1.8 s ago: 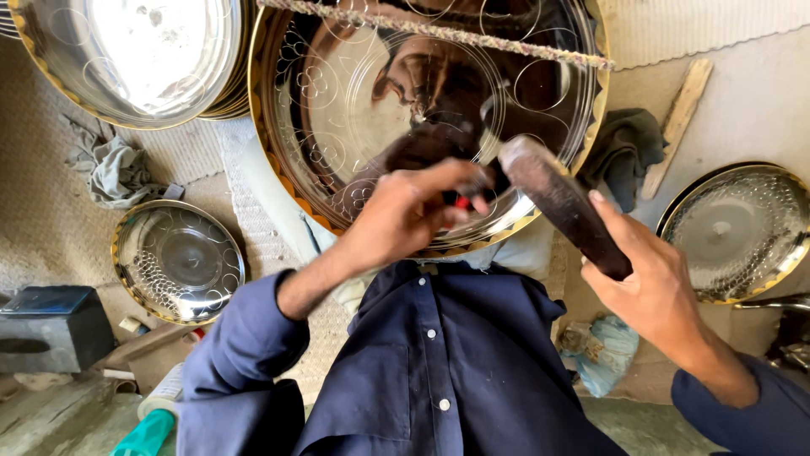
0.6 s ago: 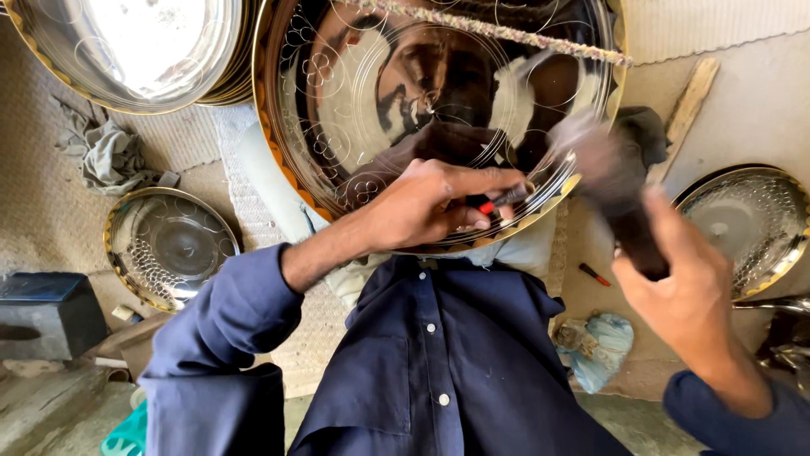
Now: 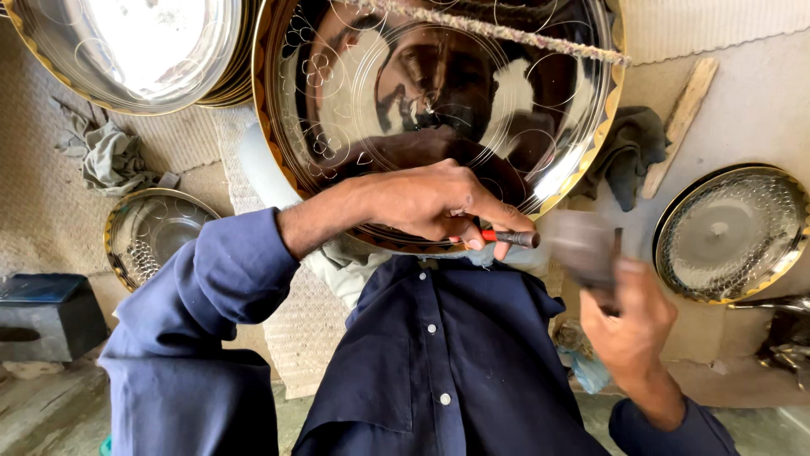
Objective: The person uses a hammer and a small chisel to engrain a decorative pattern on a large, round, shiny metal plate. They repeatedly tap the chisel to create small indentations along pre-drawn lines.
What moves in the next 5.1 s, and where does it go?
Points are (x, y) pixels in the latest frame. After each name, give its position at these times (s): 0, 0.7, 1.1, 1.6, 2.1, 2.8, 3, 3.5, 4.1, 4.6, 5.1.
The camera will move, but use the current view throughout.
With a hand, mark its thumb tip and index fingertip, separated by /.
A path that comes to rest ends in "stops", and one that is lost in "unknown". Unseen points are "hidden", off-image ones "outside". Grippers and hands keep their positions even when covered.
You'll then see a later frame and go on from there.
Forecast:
dark wooden mallet: (587, 257) (677, 278) (671, 235) (587, 185) (550, 86) (624, 89) (681, 100) (647, 95) (635, 212) (714, 116) (701, 89)
small chisel with red band: (504, 237) (506, 228) (504, 208) (449, 170) (430, 172) (361, 366) (367, 305) (380, 188) (412, 144) stops
large shiny gold-rimmed metal plate: (438, 79) (438, 79) (438, 79) (438, 79) (438, 79) (438, 79) (438, 79) (421, 85) stops
left hand: (471, 240)/(536, 228) (475, 228)/(539, 217) (482, 222)/(530, 189) (457, 190)/(460, 140) (444, 189)/(424, 146) (414, 319)/(395, 292) (395, 404)/(376, 381) (394, 177)/(370, 165) (427, 163)/(406, 117) (427, 163)/(404, 125) (431, 164)/(411, 126)
right hand: (588, 283)/(618, 257) (599, 283)/(657, 273) (606, 263)/(665, 238) (613, 235)/(629, 172) (617, 169)/(580, 86) (598, 177)/(651, 81) (595, 174)/(693, 96) (578, 164)/(656, 108) (539, 219)/(602, 187) (606, 197)/(663, 168) (617, 176)/(646, 131)

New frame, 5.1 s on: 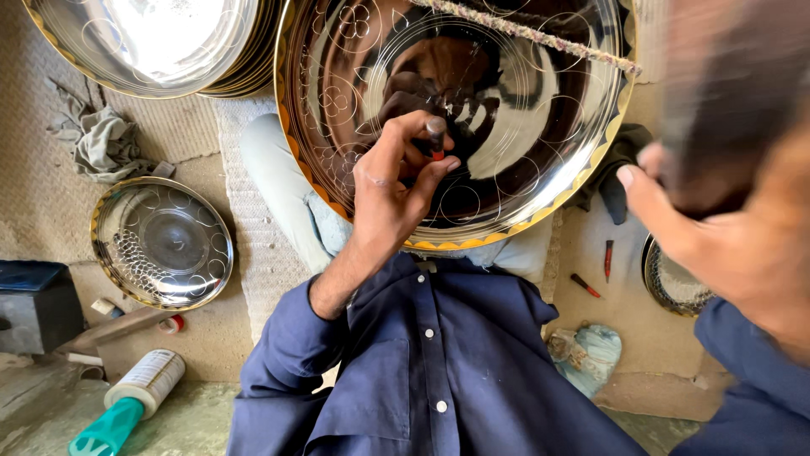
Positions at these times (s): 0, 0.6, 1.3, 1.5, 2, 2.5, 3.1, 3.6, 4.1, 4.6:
dark wooden mallet: (728, 101) (609, 138) (625, 147) (615, 151) (605, 155) (574, 161) (537, 113) (524, 115) (561, 86) (667, 123)
small chisel with red band: (437, 142) (485, 155) (490, 161) (491, 162) (481, 141) (485, 163) (427, 152) (425, 155) (375, 158) (381, 190)
left hand: (450, 161)/(435, 120) (469, 175)/(492, 129) (474, 181)/(505, 133) (473, 183)/(505, 136) (468, 168)/(491, 115) (464, 177)/(500, 137) (436, 163)/(427, 122) (436, 165)/(420, 128) (405, 166)/(377, 144) (390, 162)/(388, 154)
right hand: (637, 182)/(671, 139) (625, 205)/(648, 132) (614, 212)/(662, 135) (616, 219)/(654, 141) (612, 212)/(648, 145) (625, 199)/(651, 145) (636, 160)/(567, 74) (636, 153)/(556, 74) (609, 141)/(629, 62) (577, 186)/(632, 151)

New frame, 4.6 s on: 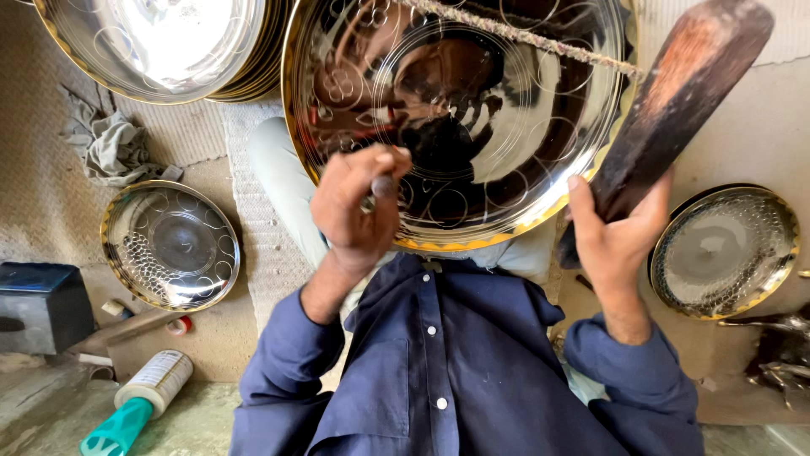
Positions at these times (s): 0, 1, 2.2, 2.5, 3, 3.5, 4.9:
dark wooden mallet: (664, 120) (678, 192) (558, 155) (562, 79) (528, 103) (530, 108) (584, 250)
small chisel with red band: (377, 190) (487, 180) (459, 165) (424, 165) (420, 164) (431, 165) (505, 227)
left hand: (386, 161)/(383, 154) (467, 198)/(506, 153) (446, 185)/(459, 131) (432, 183)/(416, 136) (438, 177)/(409, 144) (444, 180)/(422, 140) (476, 228)/(541, 220)
right hand: (575, 184)/(630, 150) (597, 248)/(674, 215) (610, 206)/(604, 131) (617, 169)/(594, 70) (628, 161)/(564, 76) (614, 163)/(562, 78) (566, 273)/(608, 249)

